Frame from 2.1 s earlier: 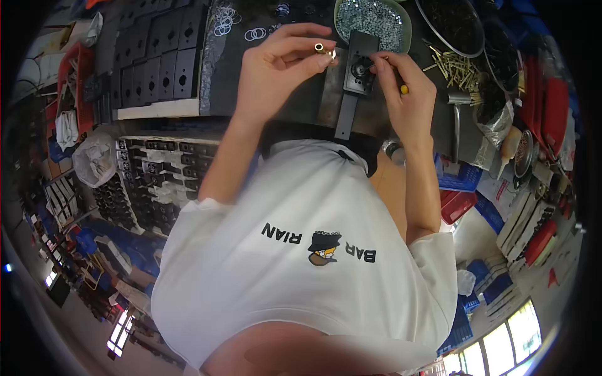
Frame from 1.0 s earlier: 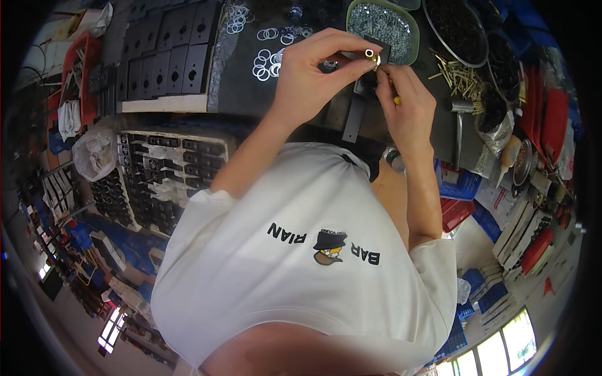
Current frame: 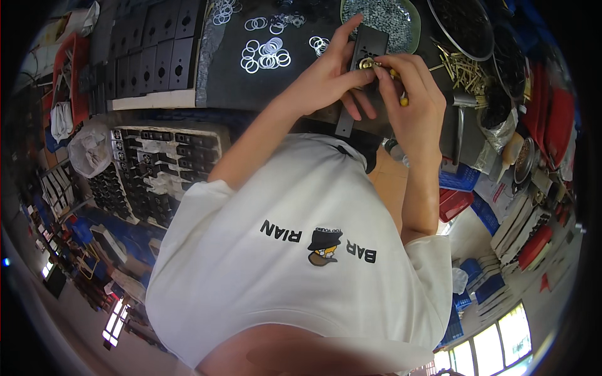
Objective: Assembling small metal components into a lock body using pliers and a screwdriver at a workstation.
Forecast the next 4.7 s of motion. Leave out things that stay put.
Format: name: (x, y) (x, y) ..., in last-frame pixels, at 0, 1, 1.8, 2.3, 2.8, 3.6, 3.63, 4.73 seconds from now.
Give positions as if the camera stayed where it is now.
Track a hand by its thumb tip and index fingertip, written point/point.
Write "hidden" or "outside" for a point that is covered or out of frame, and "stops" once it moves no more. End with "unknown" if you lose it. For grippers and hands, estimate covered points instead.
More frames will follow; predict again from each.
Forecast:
black lock plate with lever handle: (363, 68) (360, 72) (367, 70) (362, 74) (374, 76) stops
brass spindle with round flange: (368, 65) (364, 66) (371, 66) (366, 69) (381, 51) (375, 71) stops
yellow-handled pliers: (400, 90) (407, 54) (428, 42) (472, 111) (488, 115) (504, 120) (503, 120) hidden
left hand: (373, 78)/(363, 23) (366, 75)/(356, 26) (373, 79)/(367, 27) (370, 100)/(355, 26) (394, 88)/(347, 26) (381, 106)/(379, 35) (379, 106)/(378, 35) (316, 57)/(315, 45)
right hand: (379, 70)/(383, 61) outside/(412, 33) outside/(418, 26) (464, 91)/(461, 87) (491, 95)/(496, 96) (497, 105)/(502, 105) (498, 105)/(503, 106) (504, 118)/(507, 119)

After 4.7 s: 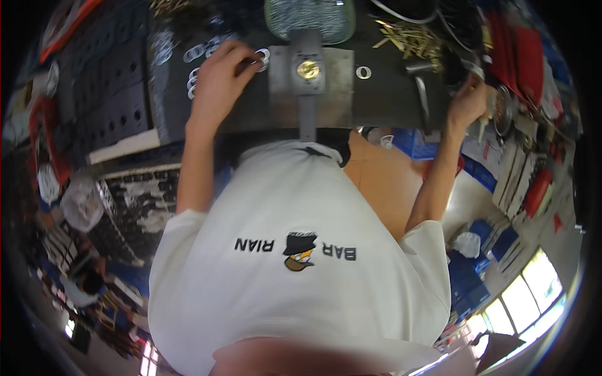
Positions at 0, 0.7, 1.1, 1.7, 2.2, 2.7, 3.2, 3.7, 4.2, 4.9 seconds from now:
yellow-handled pliers: hidden hidden (385, 102) (417, 99) (415, 101) (414, 102) (410, 77) (346, 59) (345, 38) (358, 53)
silver ring washer: (261, 58) (254, 45) (276, 53) (312, 68) (312, 68) (311, 67) (317, 73) hidden hidden hidden
left hand: (260, 67)/(256, 56) (250, 48)/(244, 43) (290, 67)/(287, 53) (311, 74)/(310, 57) (313, 78)/(289, 31) (314, 77)/(294, 25) (314, 90)/(290, 29) (316, 84)/(298, 30) stops
right hand: (471, 77)/(474, 77) (449, 62)/(450, 60) (382, 97)/(386, 83) (455, 108)/(426, 71) (452, 109)/(428, 81) (450, 107)/(428, 80) (444, 77)/(412, 75) (405, 71)/(354, 54) (382, 18)/(343, 20) (413, 13)/(384, 47)

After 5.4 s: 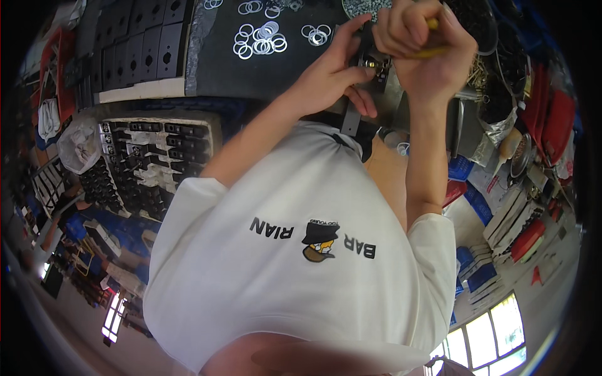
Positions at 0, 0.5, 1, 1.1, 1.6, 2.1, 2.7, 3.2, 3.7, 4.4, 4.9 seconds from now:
yellow-handled pliers: (420, 45) (426, 92) (442, 89) (484, 103) (420, 43) (423, 56) (415, 54) (420, 63) (475, 103) (446, 109) (444, 106)
left hand: (371, 78)/(368, 25) (371, 89)/(366, 21) (371, 86)/(368, 19) (372, 82)/(367, 20) (371, 77)/(364, 21) (373, 76)/(364, 21) (379, 80)/(364, 22) (386, 95)/(370, 24) (367, 84)/(380, 35) (376, 79)/(377, 63) (249, 8)/(247, 2)
right hand: (493, 67)/(453, 31) (496, 139)/(454, 119) (509, 117)/(465, 109) (526, 122)/(493, 81) (486, 46)/outside (476, 52)/(414, 34) (449, 66)/(403, 57) (465, 99)/(412, 83) (501, 139)/(469, 103) (459, 114)/(434, 96) (458, 109)/(434, 92)

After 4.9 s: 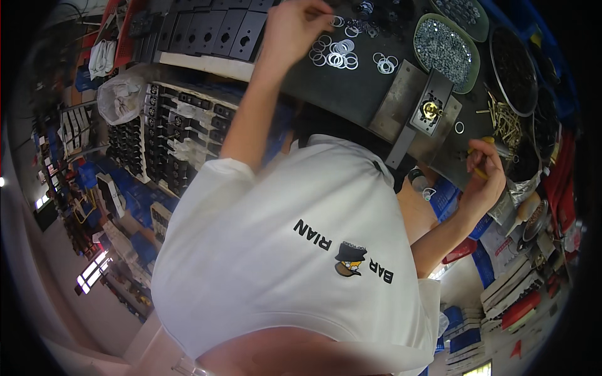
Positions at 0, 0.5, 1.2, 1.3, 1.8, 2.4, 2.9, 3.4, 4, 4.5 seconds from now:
black lock plate with lever handle: (427, 113) (427, 113) (427, 113) (427, 113) (427, 113) (428, 110) (428, 112) (431, 112) (425, 91) (429, 97)
brass spindle with round flange: (431, 110) (431, 110) (431, 110) (431, 110) (431, 110) (432, 109) (432, 110) (434, 110) (390, 70) (402, 79)
yellow-handled pliers: (480, 156) (478, 153) (480, 154) (481, 153) (501, 139) (478, 116) (476, 107) (483, 107) (423, 164) (431, 163)
thin silver ring washer: (337, 21) (325, 40) (435, 110) (430, 109) (425, 109) hidden hidden hidden hidden hidden
black retaining clip: hidden hidden hidden hidden (457, 116) (439, 110) (444, 112) hidden hidden hidden
left hand: (336, 21)/(335, 14) (325, 43)/(319, 31) (432, 121)/(441, 108) (427, 120)/(435, 104) (421, 119)/(430, 103) (427, 122)/(430, 67) (429, 117)/(430, 67) (429, 121)/(434, 68) (417, 60)/(434, 94) (427, 137)/(451, 84)
right hand: (492, 161)/(474, 141) (491, 159)/(473, 140) (487, 159)/(470, 140) (490, 160)/(471, 141) (537, 201)/(512, 150) (499, 141)/(465, 109) (518, 127)/(492, 101) (519, 109)/(486, 89) (402, 154)/(414, 132) (419, 143)/(421, 130)

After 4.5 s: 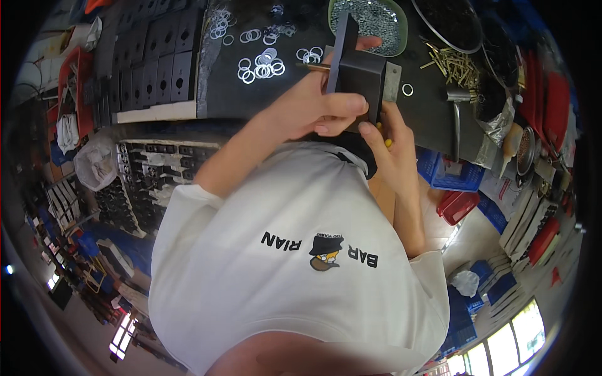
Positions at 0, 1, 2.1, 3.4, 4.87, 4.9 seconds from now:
black lock plate with lever handle: (352, 73) (427, 200) (362, 82) (154, 164) hidden hidden
brass spindle with round flange: (319, 67) (424, 221) (323, 80) hidden hidden hidden
yellow-handled pliers: (384, 136) hidden hidden (442, 98) hidden hidden
left hand: (360, 113)/(374, 51) (377, 193)/(392, 164) (361, 111)/(366, 41) (157, 155)/(154, 164) (357, 107)/(359, 81) (356, 107)/(358, 81)
right hand: (363, 122)/(364, 107) (403, 200)/(388, 201) (366, 146)/(355, 145) (470, 71)/(444, 67) (497, 60)/(500, 58) (496, 58)/(499, 56)

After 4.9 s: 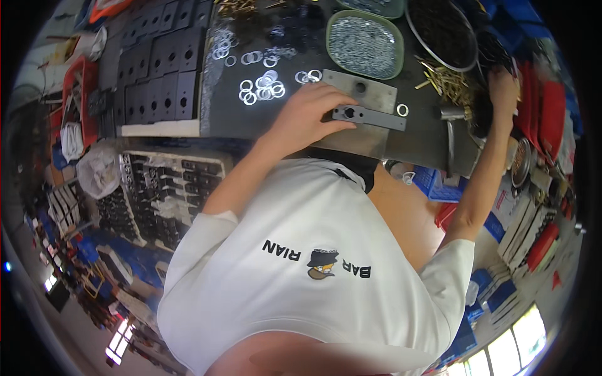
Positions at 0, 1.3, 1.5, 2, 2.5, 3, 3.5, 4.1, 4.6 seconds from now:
yellow-handled pliers: hidden (401, 76) hidden hidden hidden (364, 126) (374, 97) (386, 114) (395, 127)
dark grey lever handle: (369, 117) (365, 118) (363, 118) (367, 115) (344, 120) (350, 120) (361, 122) stops
left hand: (352, 128)/(354, 103) (321, 90)/(320, 76) (347, 126)/(350, 103) (349, 118)/(349, 95) (338, 127)/(340, 104) (335, 122)/(337, 101) (333, 64)/(340, 53) (344, 53)/(340, 47) (331, 106)/(333, 98)
right hand: (491, 70)/(494, 68) (370, 64)/(375, 56) outside outside (347, 106)/(350, 94) (344, 121)/(347, 109) (352, 100)/(358, 90) (372, 57)/(377, 54) (371, 112)/(373, 106)

